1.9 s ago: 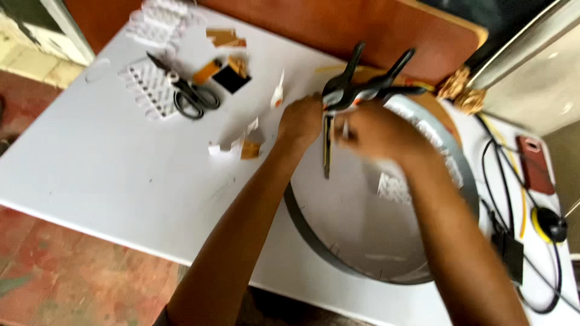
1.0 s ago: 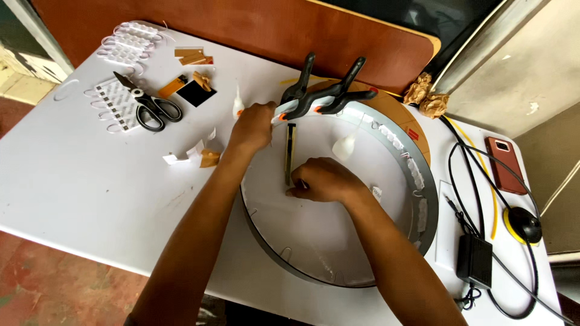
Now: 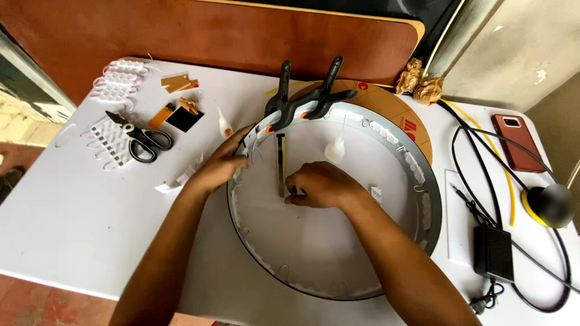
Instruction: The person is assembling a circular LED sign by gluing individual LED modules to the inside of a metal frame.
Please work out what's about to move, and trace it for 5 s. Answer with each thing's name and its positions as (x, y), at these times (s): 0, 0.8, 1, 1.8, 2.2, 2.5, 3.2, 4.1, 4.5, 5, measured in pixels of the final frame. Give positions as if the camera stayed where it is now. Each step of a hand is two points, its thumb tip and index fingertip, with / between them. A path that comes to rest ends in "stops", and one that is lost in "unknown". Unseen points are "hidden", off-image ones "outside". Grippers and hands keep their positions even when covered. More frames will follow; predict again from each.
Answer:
round metal sign frame with clamps: (333, 199) (333, 197) (332, 197) (335, 197) (332, 197) (329, 197) (328, 197) (318, 203) (328, 228) (327, 218)
left hand: (246, 165)/(258, 128) (242, 163)/(253, 122) (241, 163)/(253, 120) (236, 168)/(249, 150) (241, 150)/(252, 129) (229, 134)/(242, 123) (234, 214)/(221, 158) (223, 170)/(248, 151) (246, 152)/(260, 139) (245, 148)/(265, 124)
right hand: (289, 196)/(295, 194) (283, 195)/(279, 191) (279, 195)/(269, 181) (282, 198)/(277, 191) (280, 196)/(275, 192) (280, 197)/(276, 192) (287, 192)/(288, 187) (245, 292)/(274, 290) (217, 277)/(247, 281) (292, 158)/(291, 152)

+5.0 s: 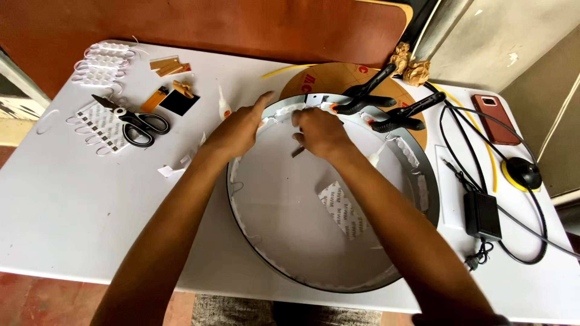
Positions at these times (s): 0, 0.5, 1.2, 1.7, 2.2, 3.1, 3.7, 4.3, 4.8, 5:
left hand: (254, 123)/(273, 99) (269, 123)/(269, 111) (273, 120)/(269, 115) (272, 118)/(267, 117) (275, 116)/(270, 114) (274, 116)/(269, 119) (272, 115)/(267, 119) (272, 116)/(264, 120) (274, 115)/(270, 118) (273, 114)/(270, 116)
right hand: (297, 135)/(296, 129) (282, 122)/(282, 111) (279, 115)/(280, 112) (280, 112)/(283, 112) (288, 111)/(287, 109) (284, 111)/(290, 110) (280, 110)/(284, 96) (287, 109)/(290, 103) (321, 200)/(322, 184) (355, 204)/(355, 197)

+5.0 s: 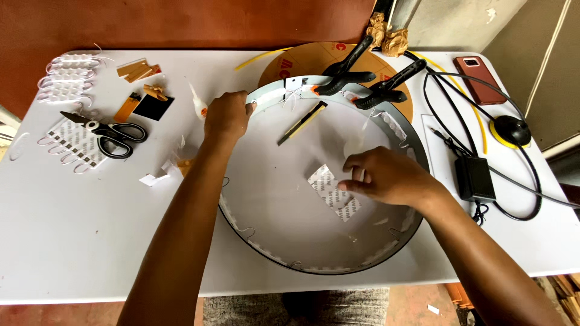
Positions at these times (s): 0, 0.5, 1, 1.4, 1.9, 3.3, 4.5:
white glue bottle with long nozzle: (354, 145) (354, 145) (352, 141) (304, 95) (307, 106) stops
right hand: (342, 186)/(342, 178) (352, 186)/(362, 185) (342, 153)/(355, 139) (303, 112)/(305, 103) (307, 114)/(305, 103) (299, 108)/(299, 99) (303, 111)/(305, 100)

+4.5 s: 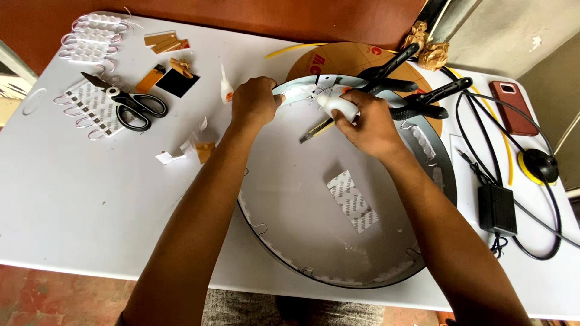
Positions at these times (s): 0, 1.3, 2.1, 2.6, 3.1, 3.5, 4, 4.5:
round metal sign frame with clamps: (346, 181) (345, 182) (345, 181) (343, 170) stops
white glue bottle with long nozzle: (338, 107) (341, 105) (334, 132) (356, 128) stops
left hand: (278, 98)/(273, 88) (281, 99)/(275, 94) (267, 139)/(250, 113) (270, 114)/(270, 94) (263, 102)/(268, 86) (262, 97)/(261, 91) stops
right hand: (336, 113)/(339, 102) (340, 112)/(343, 102) (333, 141)/(334, 121) (348, 139)/(360, 123) (349, 168)/(366, 170) (282, 103)/(278, 103) (274, 99)/(271, 98) (281, 107)/(275, 107)

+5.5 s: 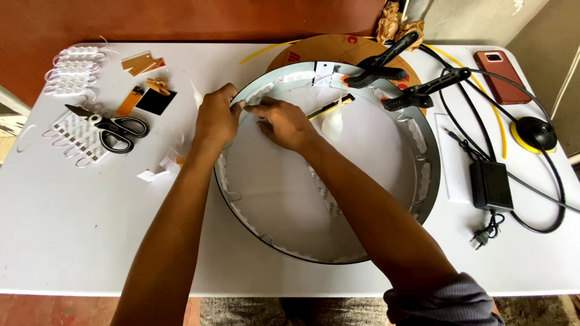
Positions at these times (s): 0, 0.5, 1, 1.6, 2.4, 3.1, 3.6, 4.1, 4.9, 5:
white glue bottle with long nozzle: (333, 124) (333, 124) (333, 124) (333, 124) (307, 102) (301, 106) (295, 111) stops
left hand: (239, 102)/(237, 100) (242, 102)/(239, 103) (248, 107)/(239, 99) stops
right hand: (259, 122)/(245, 111) (261, 131)/(247, 116) (285, 165)/(285, 152) (339, 153)/(356, 129) (305, 119)/(305, 102) (300, 111)/(287, 94) (295, 114)/(286, 103) (293, 110)/(285, 99) (293, 114)/(285, 103) (294, 115)/(286, 102)

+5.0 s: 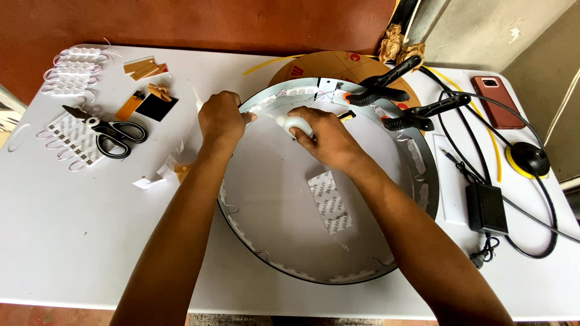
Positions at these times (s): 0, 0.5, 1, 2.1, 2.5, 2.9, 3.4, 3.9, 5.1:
round metal sign frame with clamps: (328, 180) (328, 181) (328, 180) (327, 180) (329, 177) (319, 183) (318, 189) stops
white glue bottle with long nozzle: (295, 125) (314, 107) (319, 109) (314, 134) (322, 136) (339, 139) (342, 147) stops
left hand: (249, 118)/(239, 111) (248, 116)/(238, 110) (252, 119)/(239, 111) (251, 143)/(233, 117) (229, 166)/(221, 136) (237, 148)/(238, 114) (236, 128)/(244, 111) (235, 122)/(246, 109) (234, 121)/(241, 119)
right hand: (296, 130)/(289, 117) (311, 117)/(316, 96) (317, 119)/(320, 95) (314, 142)/(315, 124) (319, 152)/(325, 138) (332, 146)/(348, 144) (330, 179)/(353, 178) (253, 117)/(250, 115) (243, 121)/(240, 121)

